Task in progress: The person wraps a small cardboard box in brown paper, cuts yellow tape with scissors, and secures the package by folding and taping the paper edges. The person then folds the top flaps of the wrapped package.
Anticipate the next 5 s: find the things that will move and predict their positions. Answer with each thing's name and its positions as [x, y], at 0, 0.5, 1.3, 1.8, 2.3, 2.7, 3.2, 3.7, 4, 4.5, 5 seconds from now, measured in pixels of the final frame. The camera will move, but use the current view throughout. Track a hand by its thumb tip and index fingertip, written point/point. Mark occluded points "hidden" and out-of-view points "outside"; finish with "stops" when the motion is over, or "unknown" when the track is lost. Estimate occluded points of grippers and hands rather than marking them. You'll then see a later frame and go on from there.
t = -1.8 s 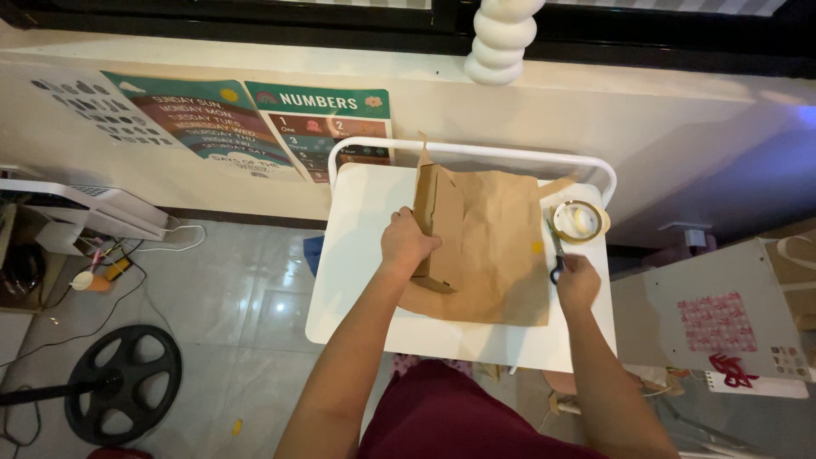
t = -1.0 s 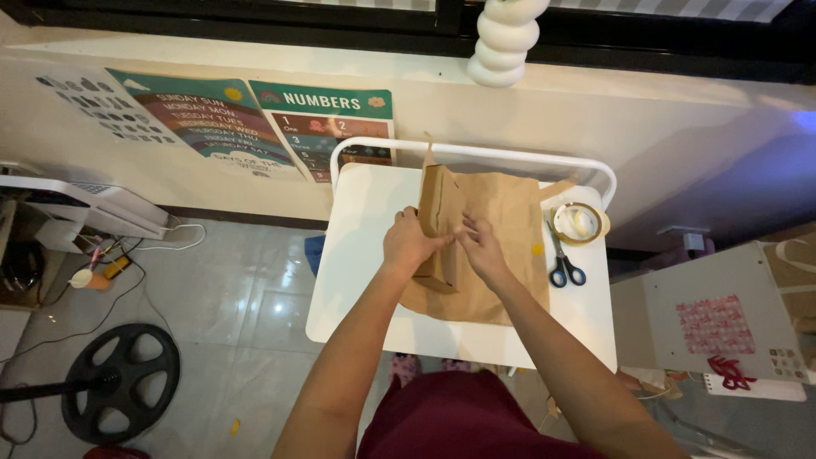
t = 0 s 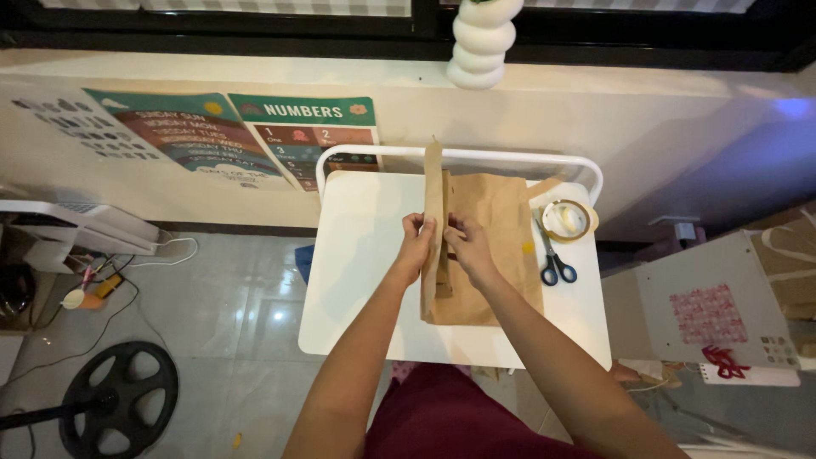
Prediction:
brown wrapping paper: [479, 247] [479, 249] [479, 248] [478, 249] [473, 247] [467, 247] [469, 245] [466, 244] [460, 247] [458, 249] [465, 249]
small piece of yellow tape: [527, 247] [527, 247] [527, 247] [527, 247] [527, 247] [527, 247] [516, 233] [478, 218] [463, 219] [458, 222] [467, 217]
left hand: [430, 218]/[424, 219] [448, 226]/[450, 201] [451, 220]/[430, 194] [447, 225]/[460, 229] [458, 228]/[435, 189] [447, 231]/[428, 188] [446, 230]/[433, 188] [454, 233]/[445, 191] [459, 228]/[444, 188] [446, 230]/[444, 192] [458, 227]/[455, 221]
right hand: [448, 229]/[448, 216] [457, 231]/[456, 219] [457, 230]/[457, 212] [441, 226]/[444, 221] [446, 240]/[443, 230] [497, 242]/[514, 233] [506, 245]/[517, 251] [472, 231]/[471, 219] [459, 227]/[453, 217] [461, 234]/[453, 218] [475, 226]/[473, 224]

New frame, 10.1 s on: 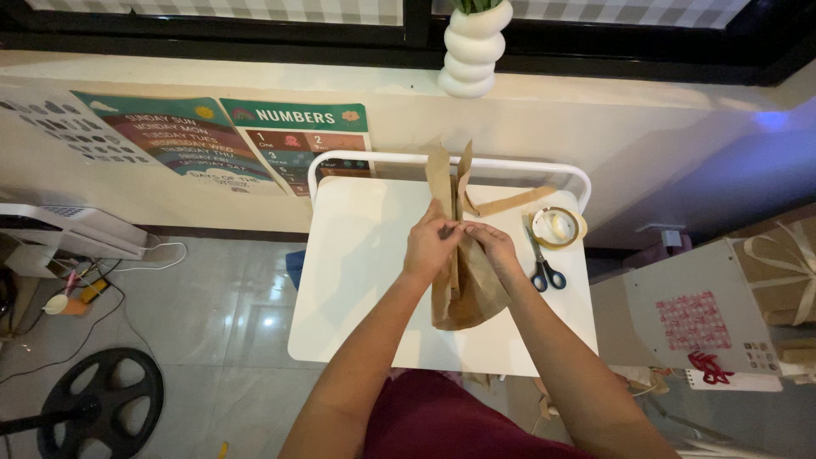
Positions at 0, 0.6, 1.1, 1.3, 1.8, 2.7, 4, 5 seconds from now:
left hand: [460, 228]/[454, 227] [460, 229]/[453, 226] [460, 227]/[453, 224] [459, 230]/[454, 226] [447, 231]/[444, 228] [441, 233]/[437, 220] [461, 223]/[445, 214] [450, 233]/[441, 225]
right hand: [471, 228]/[462, 226] [471, 227]/[462, 225] [471, 227]/[463, 226] [471, 228]/[463, 226] [471, 229]/[464, 229] [471, 228]/[463, 226] [461, 227]/[460, 202] [456, 220]/[463, 192]

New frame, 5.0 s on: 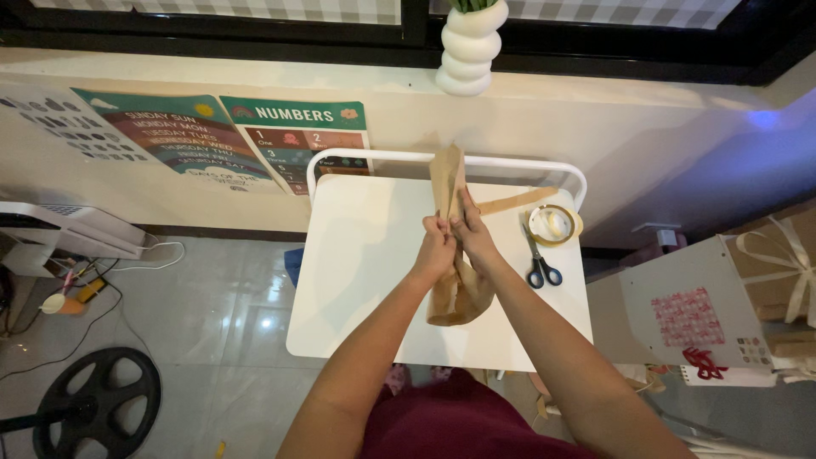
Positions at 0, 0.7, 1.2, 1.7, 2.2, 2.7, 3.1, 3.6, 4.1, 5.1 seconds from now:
brown wrapping paper: [456, 247] [455, 248] [457, 246] [446, 252] [437, 240] [401, 228] [397, 225] [401, 226] [410, 226] [456, 227]
left hand: [449, 232]/[440, 223] [445, 234]/[436, 216] [445, 236]/[437, 207] [438, 210]/[428, 186] [438, 227]/[451, 221] [382, 219]/[391, 205] [422, 243]/[429, 213] [429, 235]/[429, 211] [437, 237]/[435, 214] [430, 231]/[421, 207]
right hand: [455, 218]/[462, 190] [451, 228]/[460, 188] [450, 206]/[461, 176] [438, 239]/[438, 194] [452, 259]/[446, 225] [487, 244]/[476, 228] [473, 231]/[473, 225] [457, 219]/[456, 197] [495, 204]/[497, 199] [427, 212]/[425, 198]

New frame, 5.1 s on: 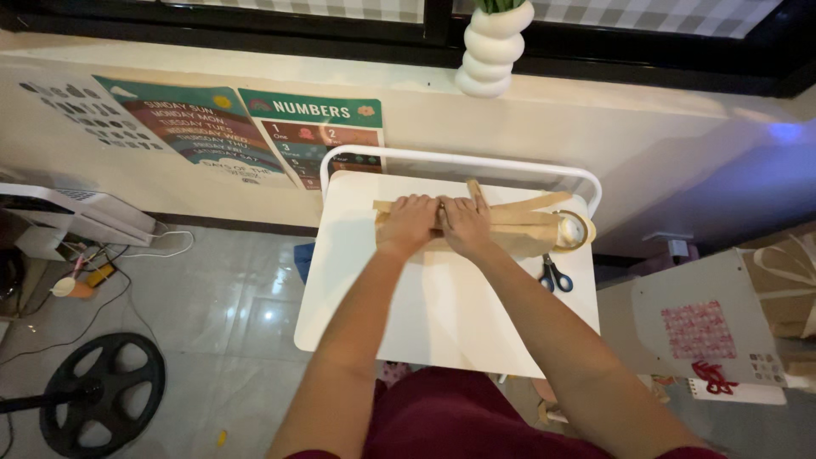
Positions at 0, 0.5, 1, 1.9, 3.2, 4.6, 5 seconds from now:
small cardboard box: hidden hidden hidden hidden [435, 188] [453, 198] [448, 193]
brown wrapping paper: [469, 229] [469, 229] [469, 230] [468, 229] [438, 193] [447, 214] [443, 207]
left hand: [444, 232]/[435, 208] [392, 214]/[376, 207] [373, 213]/[376, 192] [355, 218]/[351, 211] [417, 200]/[411, 179] [430, 222]/[419, 192] [430, 212]/[390, 189]
right hand: [441, 213]/[439, 199] [430, 215]/[430, 197] [431, 216]/[429, 203] [425, 236]/[429, 200] [463, 207]/[464, 174] [463, 228]/[475, 198] [465, 218]/[494, 195]

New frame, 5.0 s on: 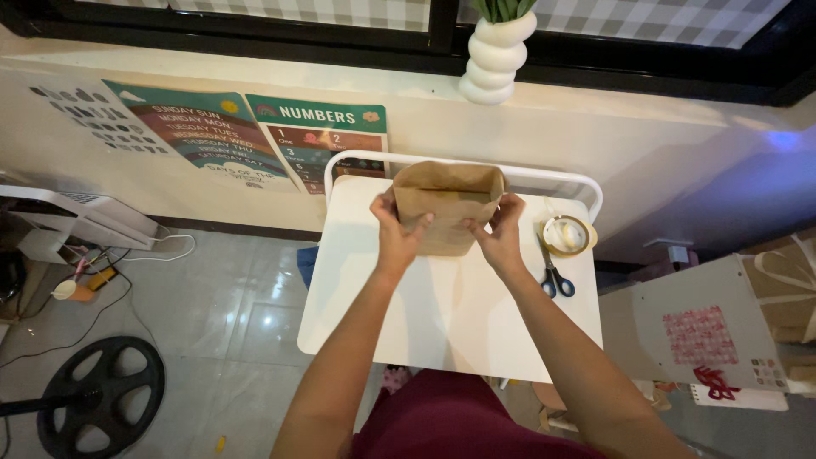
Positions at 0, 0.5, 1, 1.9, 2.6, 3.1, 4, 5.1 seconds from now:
left hand: [433, 215]/[394, 192] [431, 230]/[421, 202] [432, 223]/[427, 213] [443, 215]/[429, 198] [462, 213]/[461, 197] [476, 209]/[473, 192] [429, 233]/[436, 206] [428, 230]/[441, 197]
right hand: [467, 222]/[497, 199] [470, 227]/[478, 201] [474, 223]/[481, 216] [473, 214]/[481, 215] [477, 213]/[480, 216] [477, 215]/[481, 221] [472, 219]/[468, 207] [477, 219]/[462, 195]

